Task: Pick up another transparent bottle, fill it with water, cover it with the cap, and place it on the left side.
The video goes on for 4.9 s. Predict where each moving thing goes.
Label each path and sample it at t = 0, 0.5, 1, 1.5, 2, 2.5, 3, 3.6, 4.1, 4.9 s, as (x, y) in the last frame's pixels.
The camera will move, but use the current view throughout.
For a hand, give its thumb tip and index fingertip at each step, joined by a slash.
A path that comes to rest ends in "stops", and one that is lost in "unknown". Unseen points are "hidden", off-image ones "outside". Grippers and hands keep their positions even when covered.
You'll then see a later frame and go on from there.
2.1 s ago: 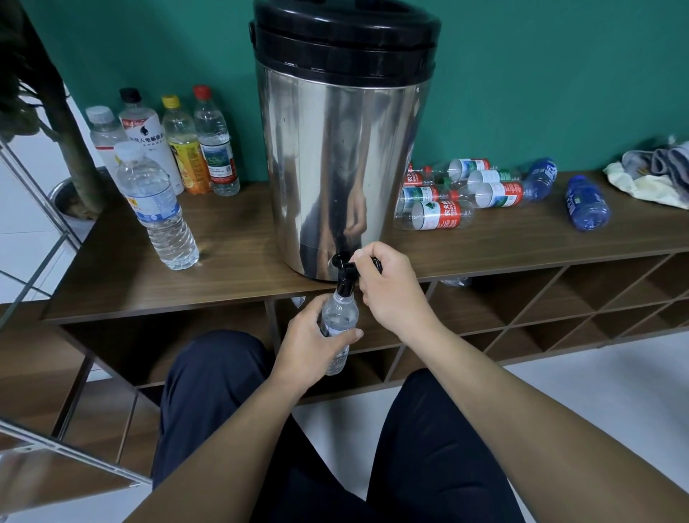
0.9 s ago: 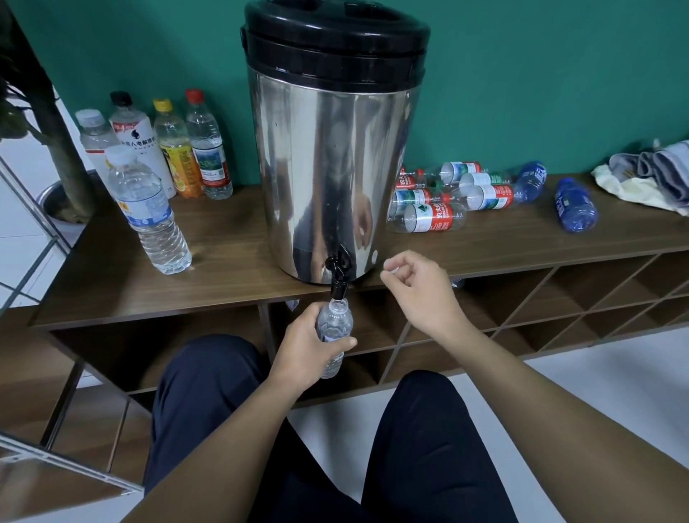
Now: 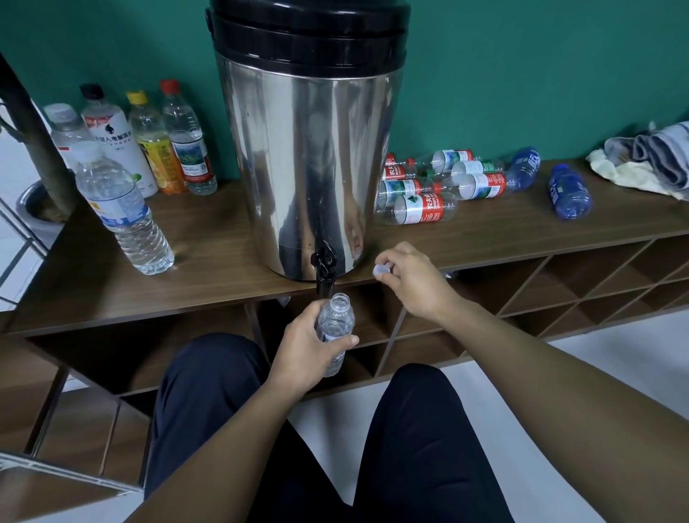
clear bottle with blue label: (334, 334) (339, 344) (290, 325) (225, 275) (179, 233) (177, 223) (181, 225) (153, 201) (111, 165) (107, 159)
white bottle cap: (381, 270) (351, 300) (293, 267) (207, 203) (149, 162) (146, 159) (162, 163) (128, 143) (82, 108) (69, 99)
clear bottle with blue label: (124, 211) (124, 211) (124, 211) (124, 211) (124, 211) (124, 211) (122, 210) (108, 200) (73, 168) (66, 160)
left hand: (357, 340)/(342, 308) (366, 352)/(350, 304) (320, 328)/(309, 275) (262, 265)/(241, 220) (212, 219)/(187, 190) (209, 212)/(181, 193) (143, 243)/(106, 248) (128, 226)/(108, 210) (89, 192)/(72, 187) (94, 189)/(74, 184)
right hand: (378, 273)/(378, 271) (352, 307)/(349, 302) (306, 271)/(291, 272) (217, 210)/(185, 192) (148, 169)/(168, 166) (163, 167)/(167, 163) (173, 250)/(205, 230) (147, 229)/(167, 214) (110, 193)/(138, 187) (111, 191)/(139, 184)

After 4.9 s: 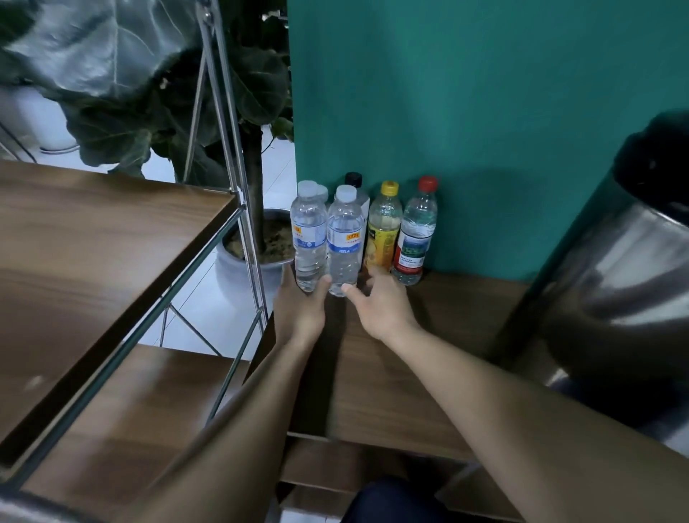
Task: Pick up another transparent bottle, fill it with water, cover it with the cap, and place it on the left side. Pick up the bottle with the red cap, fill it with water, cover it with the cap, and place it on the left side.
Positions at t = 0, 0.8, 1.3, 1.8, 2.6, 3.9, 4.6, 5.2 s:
left hand: (327, 272)/(306, 260) outside outside outside outside outside outside outside
right hand: (343, 279)/(362, 271) outside outside outside outside unknown

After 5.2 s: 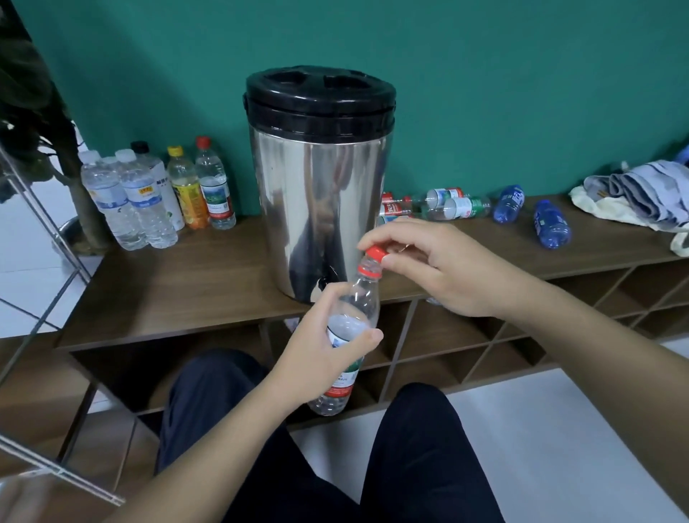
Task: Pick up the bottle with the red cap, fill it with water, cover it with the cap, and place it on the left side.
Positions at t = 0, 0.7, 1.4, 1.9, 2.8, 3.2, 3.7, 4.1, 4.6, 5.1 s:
clear bottle with red and white label: (347, 340) (335, 357) (325, 352) stops
red bottle cap: (376, 254) (377, 286) hidden hidden hidden hidden hidden hidden hidden hidden
black dispenser tap lever: hidden (335, 281) (326, 278) (347, 287) stops
left hand: (376, 329)/(361, 292) (349, 371)/(341, 334) (344, 358)/(326, 326) stops
right hand: (387, 257)/(367, 247) (375, 290)/(376, 282) (321, 264)/(329, 282) (345, 280)/(340, 288) (341, 280)/(337, 292) stops

